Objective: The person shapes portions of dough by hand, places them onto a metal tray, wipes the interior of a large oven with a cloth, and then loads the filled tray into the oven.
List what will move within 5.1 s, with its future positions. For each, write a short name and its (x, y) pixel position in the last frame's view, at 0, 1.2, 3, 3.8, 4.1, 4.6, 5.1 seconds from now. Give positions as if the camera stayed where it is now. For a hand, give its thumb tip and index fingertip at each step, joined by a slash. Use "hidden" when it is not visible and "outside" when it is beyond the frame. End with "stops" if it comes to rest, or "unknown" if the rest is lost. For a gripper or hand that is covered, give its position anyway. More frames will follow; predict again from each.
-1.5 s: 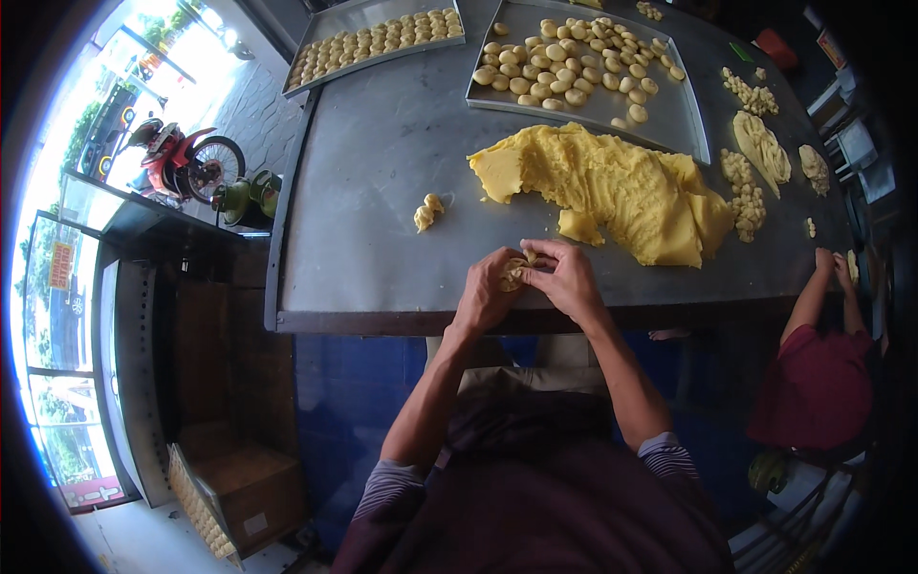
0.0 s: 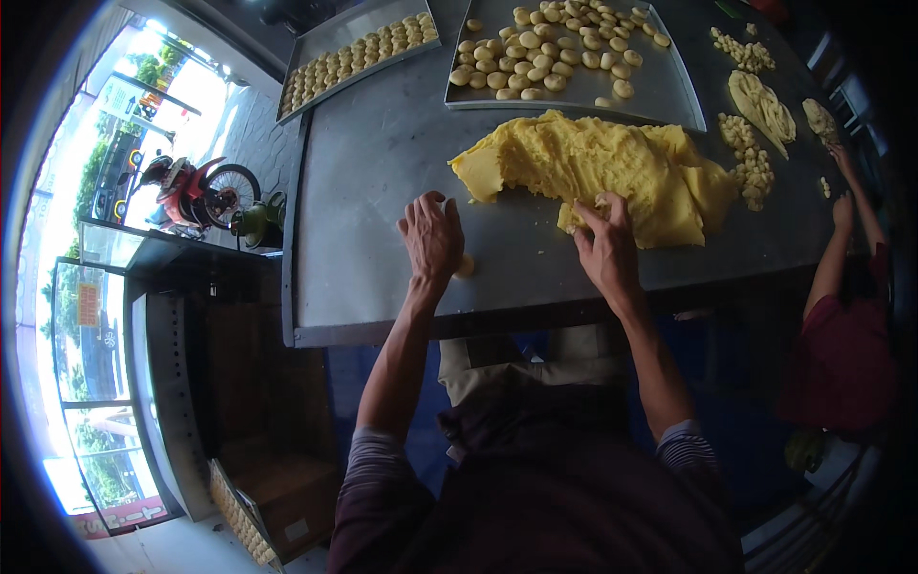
small pale dough portion: hidden hidden (445, 287) (496, 262) (518, 253) (512, 269) (515, 263)
left hand: (452, 203)/(440, 200) (444, 258)/(438, 245) (464, 234)/(451, 220) (485, 253)/(491, 249) (517, 254)/(517, 251) (531, 271)/(518, 259) (533, 258)/(524, 256)
right hand: (579, 230)/(580, 204) (591, 256)/(587, 224) (572, 263)/(553, 249) (530, 278)/(520, 251) (531, 263)/(518, 246) (525, 269)/(515, 253) (545, 234)/(539, 209)

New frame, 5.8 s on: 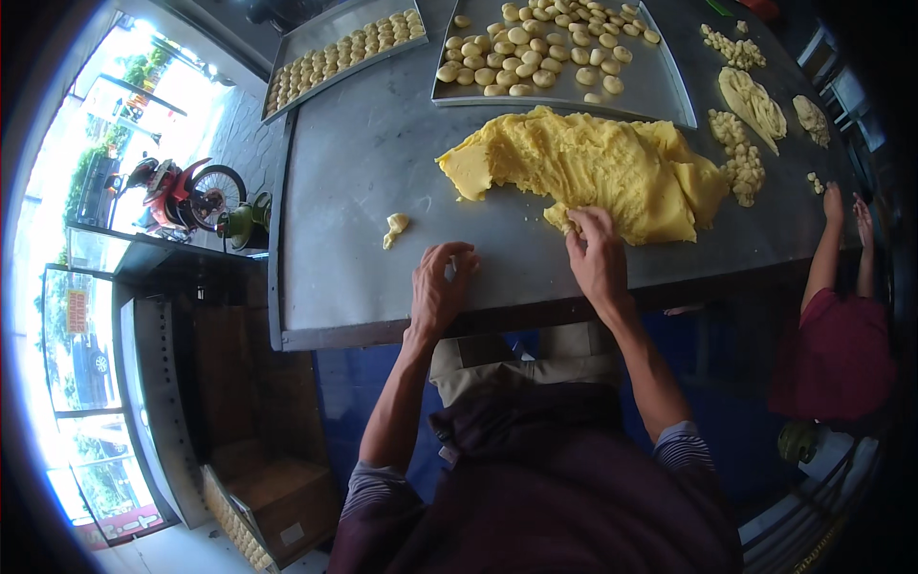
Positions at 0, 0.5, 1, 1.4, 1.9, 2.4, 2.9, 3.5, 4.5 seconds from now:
small pale dough portion: (459, 264) (462, 266) (499, 107) hidden hidden hidden hidden hidden hidden
small pale dough portion: hidden hidden hidden (405, 231) (401, 208) hidden hidden hidden (534, 234)
yellow filling lump: (561, 217) (557, 209) (556, 215) (561, 214) (559, 216) (576, 219) (587, 219) hidden (541, 237)
left hand: (470, 256)/(466, 251) (447, 208)/(436, 211) (443, 206)/(435, 175) (401, 233)/(400, 232) (408, 201)/(407, 199) (416, 264)/(416, 235) (459, 217)/(443, 208) (463, 228)/(454, 220) (524, 236)/(524, 231)
right hand: (570, 235)/(571, 213) (568, 223)/(567, 197) (563, 230)/(557, 204) (570, 233)/(567, 204) (575, 223)/(567, 205) (593, 230)/(587, 205) (601, 226)/(594, 201) (585, 227)/(573, 211) (542, 246)/(530, 224)

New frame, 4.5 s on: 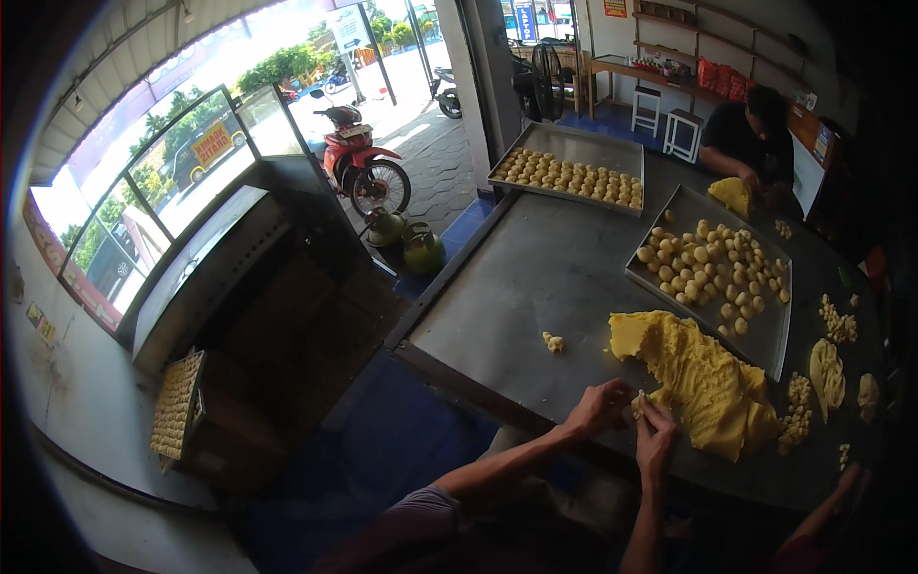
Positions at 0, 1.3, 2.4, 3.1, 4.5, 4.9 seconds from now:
small pale dough portion: (635, 403) hidden (570, 398) hidden hidden hidden
left hand: (629, 401)/(628, 398) (576, 384)/(579, 388) (582, 387)/(595, 378) (552, 347)/(556, 343) (592, 356)/(583, 342) (597, 365)/(594, 344)
right hand: (635, 415)/(638, 395) (669, 434)/(668, 415) (652, 413)/(654, 392) (657, 427)/(662, 405) (667, 415)/(668, 401) (679, 423)/(680, 400)

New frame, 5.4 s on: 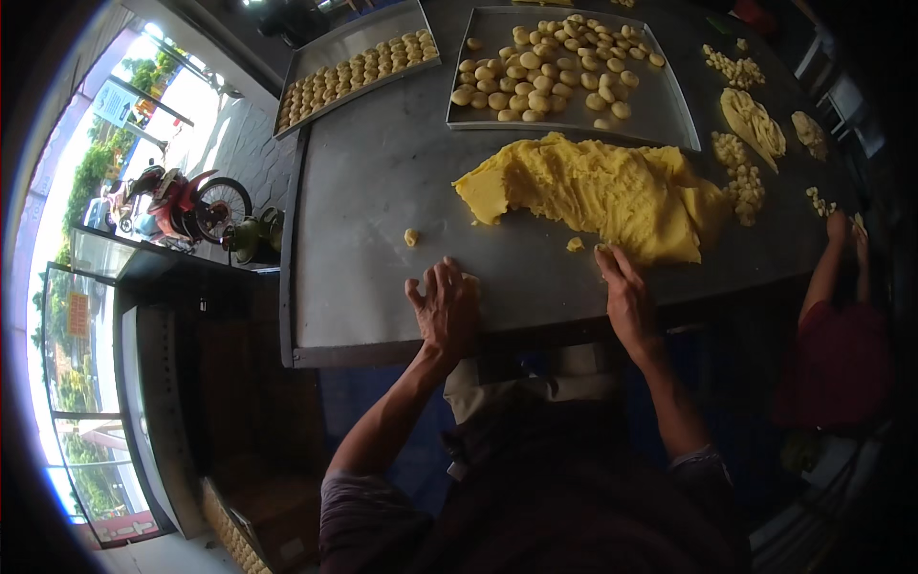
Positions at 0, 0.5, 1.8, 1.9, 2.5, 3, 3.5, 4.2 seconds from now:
large yellow dough mass: (600, 191) (600, 191) (613, 192) stops
small pale dough portion: (469, 284) (508, 279) hidden hidden (473, 283) (468, 285) (464, 286) hidden
left hand: (467, 285)/(457, 270) (497, 275)/(500, 267) (479, 271)/(488, 283) (466, 271)/(482, 290) (464, 274)/(478, 275) (470, 276)/(468, 267) (455, 234)/(449, 233) (413, 256)/(414, 237)
right hand: (614, 281)/(601, 254) (537, 292)/(530, 266) (471, 205)/(461, 175) (468, 198)/(460, 176) (583, 235)/(570, 208) (580, 236)/(593, 206) (583, 246)/(581, 229) (570, 255)/(583, 223)

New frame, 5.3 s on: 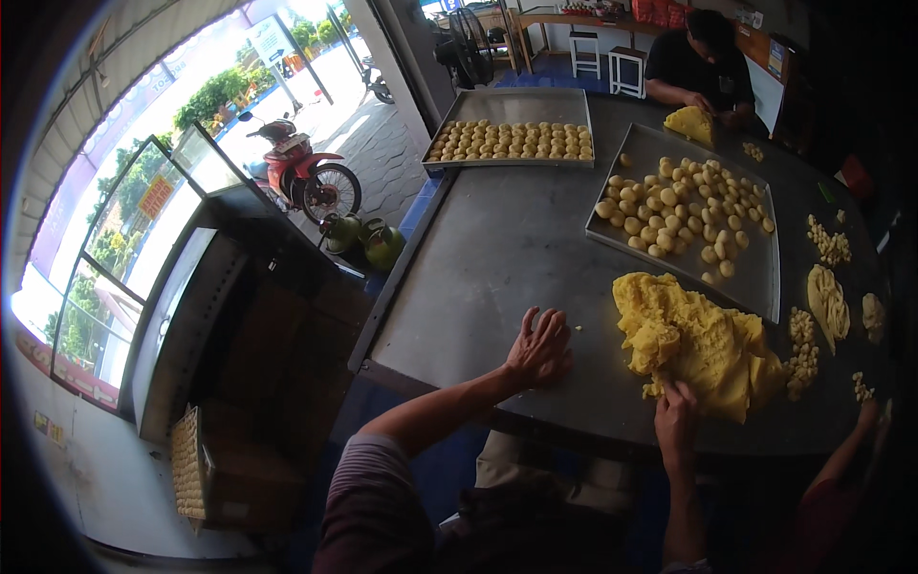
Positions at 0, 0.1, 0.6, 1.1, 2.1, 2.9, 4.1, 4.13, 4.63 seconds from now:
small pale dough portion: hidden (538, 384) (538, 367) (581, 384) (598, 389) hidden (556, 381) stops
left hand: (566, 350)/(562, 322) (567, 343)/(562, 319) (540, 371)/(535, 356) (574, 376)/(574, 367) (603, 401)/(596, 388) (575, 353)/(593, 370) (566, 329)/(563, 329) stops
right hand: (667, 398)/(667, 380) (673, 399)/(668, 381) (658, 427)/(660, 405) (631, 415)/(634, 385) (605, 397)/(600, 387) (654, 391)/(657, 371) (663, 381)/(663, 366) (665, 380)/(664, 364) (642, 405)/(639, 391)

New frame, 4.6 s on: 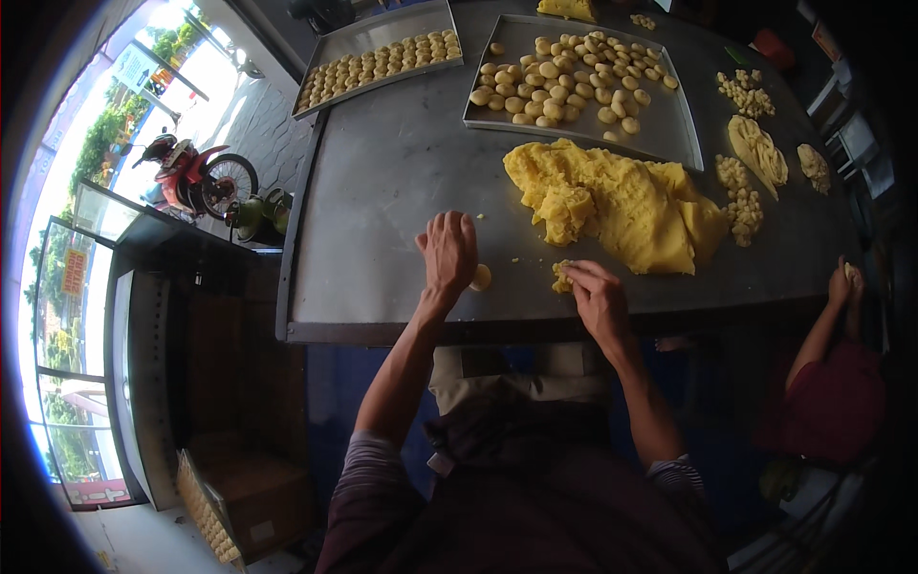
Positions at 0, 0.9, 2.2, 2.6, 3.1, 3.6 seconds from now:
small pale dough portion: (480, 277) (441, 249) hidden hidden hidden hidden
left hand: (471, 222)/(466, 222) (450, 246)/(440, 238) (454, 288)/(446, 286) (431, 298)/(432, 290) (419, 532)/(430, 533) (318, 502)/(323, 502)
right hand: (576, 279)/(568, 265) (529, 269)/(511, 265) (616, 217)/(604, 201) (526, 188)/(511, 173) (401, 251)/(409, 231) (396, 256)/(417, 239)

